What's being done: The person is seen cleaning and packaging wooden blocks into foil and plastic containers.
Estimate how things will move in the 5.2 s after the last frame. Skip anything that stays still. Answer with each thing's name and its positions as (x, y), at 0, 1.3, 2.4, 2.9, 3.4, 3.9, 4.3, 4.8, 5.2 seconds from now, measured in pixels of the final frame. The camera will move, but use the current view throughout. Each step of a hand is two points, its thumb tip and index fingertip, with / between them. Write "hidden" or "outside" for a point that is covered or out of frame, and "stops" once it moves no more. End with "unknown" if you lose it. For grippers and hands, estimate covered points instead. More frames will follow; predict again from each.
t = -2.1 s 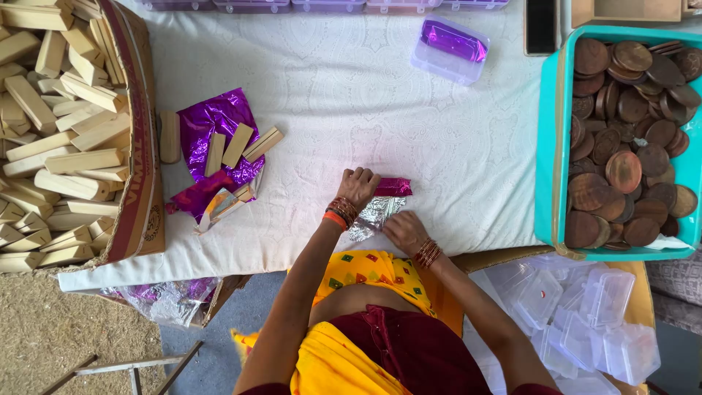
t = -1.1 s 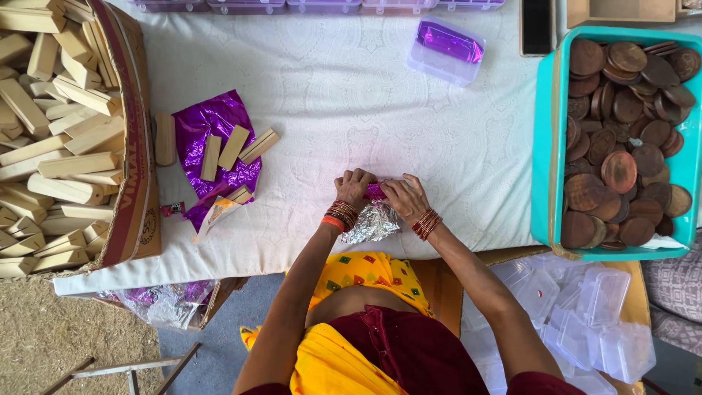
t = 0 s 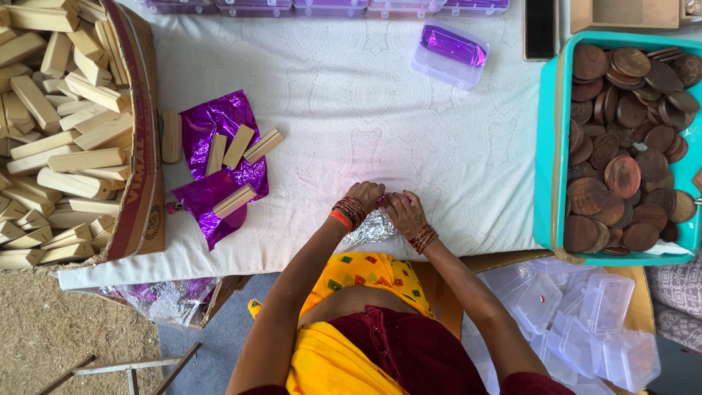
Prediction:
magenta foil-wrapped block: (382, 201) (379, 211) (374, 214) (376, 209) (381, 222) (374, 218) (375, 213) (387, 203) (386, 203)
clear plastic container with purple contents: (451, 55) (451, 55) (451, 55) (451, 55) (451, 55) (451, 55) (433, 57) (406, 139) (400, 148)
left hand: (379, 197)/(377, 193) (374, 213)/(373, 204) (375, 205)/(372, 205) (368, 214)/(375, 201) (369, 219)/(374, 214) (357, 218)/(368, 206) (358, 214)/(366, 203) (371, 199)/(378, 196) (366, 206)/(377, 195)
right hand: (387, 207)/(383, 198) (380, 225)/(379, 212) (377, 215)/(382, 213) (378, 213)/(382, 205) (452, 128)/(462, 117) (444, 87)/(453, 48) (450, 87)/(447, 73) (429, 165)/(424, 158) (415, 181)/(422, 169)

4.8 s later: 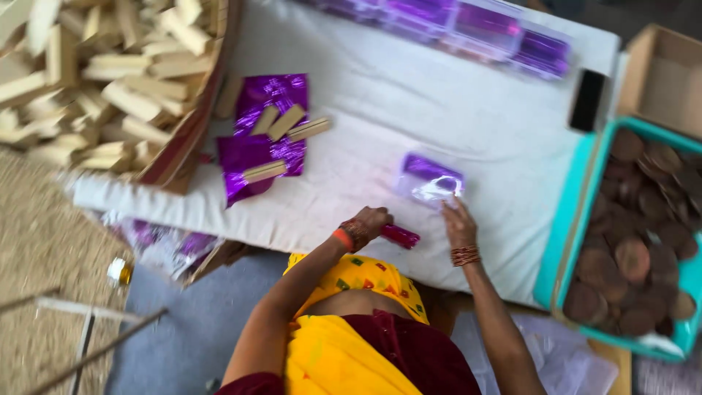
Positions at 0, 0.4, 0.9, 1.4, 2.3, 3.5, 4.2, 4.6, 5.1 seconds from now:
magenta foil-wrapped block: (397, 235) (397, 235) (405, 229) (427, 209) (427, 205) (428, 196) (417, 199) (415, 196) (514, 144)
clear plastic container with purple contents: (430, 181) (424, 188) (425, 185) (430, 185) (426, 186) (429, 186) (419, 189) (417, 187) (517, 138)
left hand: (383, 227)/(390, 226) (376, 232)/(390, 225) (385, 239)/(392, 224) (406, 208)/(417, 199) (413, 204)/(424, 203) (385, 208)/(411, 197) (375, 208)/(381, 179) (374, 188)/(359, 159) (362, 185)/(348, 162)
right hand: (445, 211)/(442, 203) (429, 222)/(439, 212) (439, 209)/(443, 209) (451, 196)/(457, 194) (445, 208)/(450, 206) (438, 220)/(449, 217) (433, 206)/(452, 205) (433, 203)/(444, 206) (538, 158)/(545, 158)

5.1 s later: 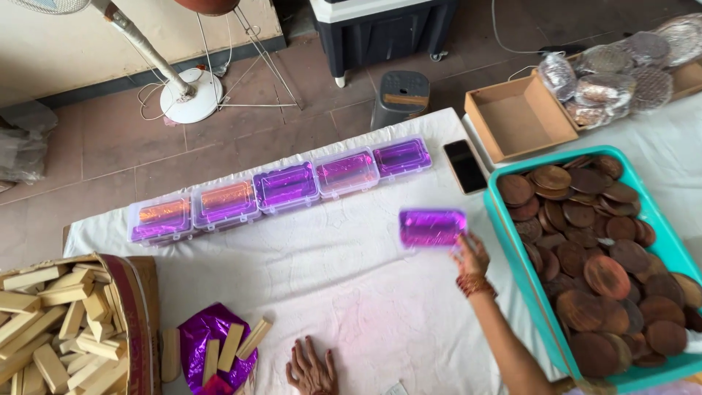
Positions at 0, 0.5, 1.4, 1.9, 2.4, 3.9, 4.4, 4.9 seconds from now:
magenta foil-wrapped block: (432, 237) (420, 171) (403, 172) stops
clear plastic container with purple contents: (432, 228) (419, 163) (402, 165) stops
left hand: (329, 350)/(305, 335) (323, 370)/(301, 358) (318, 372)/(296, 359) (318, 372)/(296, 359) (319, 374)/(297, 360) (321, 374)/(299, 359) (320, 371)/(297, 356) (328, 359)/(307, 344)
right hand: (460, 237)/(467, 231) (447, 171)/(450, 166) (432, 165)/(433, 163) (431, 166)/(432, 163) (428, 168)/(429, 165) (353, 214)/(343, 208) (341, 264)/(337, 242) outside

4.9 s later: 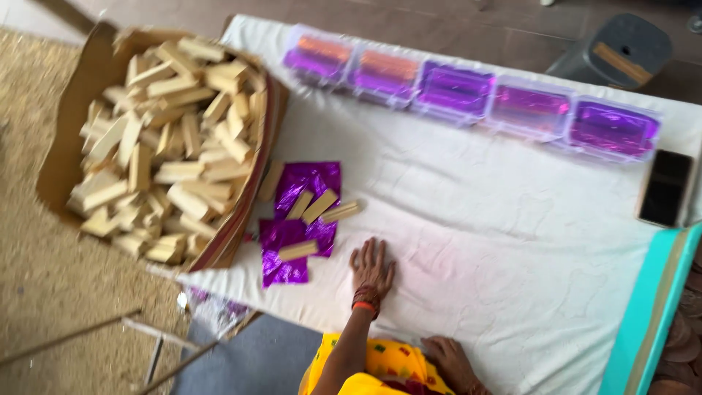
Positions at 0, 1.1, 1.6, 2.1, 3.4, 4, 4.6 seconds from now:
pale wooden block: (297, 250) (313, 253) (322, 243) (285, 232) (276, 231) (282, 216) (283, 223)
small white cloth: hidden (447, 356) hidden hidden (309, 203) (302, 193) (380, 210)
small purple foil sheet: (284, 252) (285, 252) (304, 253) (321, 251) (304, 211) (301, 208) hidden
left hand: (393, 263)/(381, 240) (317, 255)/(309, 238) (331, 255)/(321, 236) (295, 236)/(284, 223) (274, 234)/(277, 218) (283, 220)/(292, 200) (296, 225)/(285, 213)
right hand: (429, 358)/(423, 339) (442, 351)/(439, 345) outside unknown

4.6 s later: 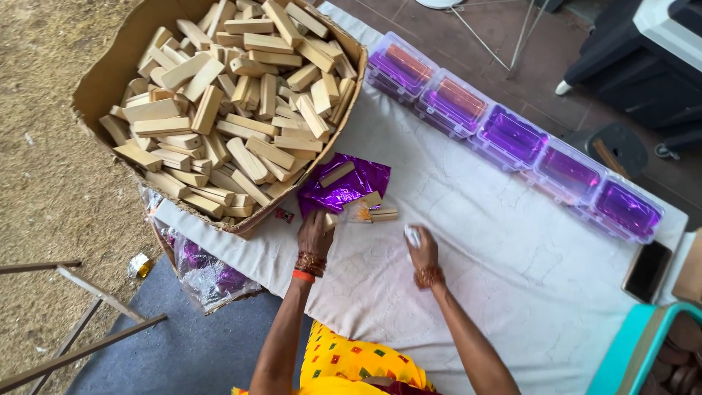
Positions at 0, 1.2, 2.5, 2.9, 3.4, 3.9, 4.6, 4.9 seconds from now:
pale wooden block: (329, 221) hidden (457, 296) (452, 301) (446, 306) hidden hidden hidden
small white cloth: (412, 236) (487, 374) (468, 333) (481, 336) (466, 324) (451, 340) (466, 316) (459, 320)
left hand: (331, 226)/(326, 212) (406, 259)/(416, 246) (453, 293)/(461, 294) (465, 310)/(468, 292) (446, 293)/(451, 286) (436, 300)/(444, 299) (458, 317)/(466, 311) (455, 311)/(461, 298)
right hand: (406, 236)/(410, 226) (487, 369)/(492, 367) (463, 349)/(473, 329) (487, 356)/(501, 324) (488, 331)/(467, 321) (446, 362)/(459, 334) (473, 341)/(484, 315) (472, 339)/(479, 313)

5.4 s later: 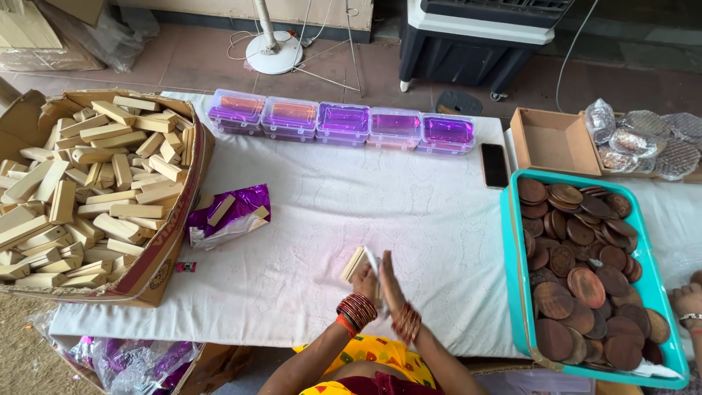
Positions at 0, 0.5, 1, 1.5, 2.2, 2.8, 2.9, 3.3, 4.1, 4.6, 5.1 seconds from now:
pale wooden block: hidden (377, 300) (379, 302) (380, 285) (378, 290) (376, 295) (376, 295) (375, 280) (374, 254) (388, 246) (372, 246)
left hand: (374, 268)/(378, 262) (371, 277)/(375, 271) (371, 277)/(378, 274) (372, 269)/(380, 265) (361, 269)/(367, 262) (363, 266)/(368, 260) (367, 269)/(372, 263) (371, 265)/(376, 257) (362, 256)/(369, 252) (372, 257)/(377, 243) (365, 252)/(368, 232)
right hand: (383, 266)/(387, 251) (380, 270)/(383, 256) (381, 269)/(382, 256) (410, 255)/(399, 247) (380, 297)/(371, 276) (367, 296)/(373, 265) (377, 282)/(380, 256) (386, 278)/(387, 255) (381, 289)/(386, 264) (385, 279)/(388, 254) (360, 291)/(374, 262)

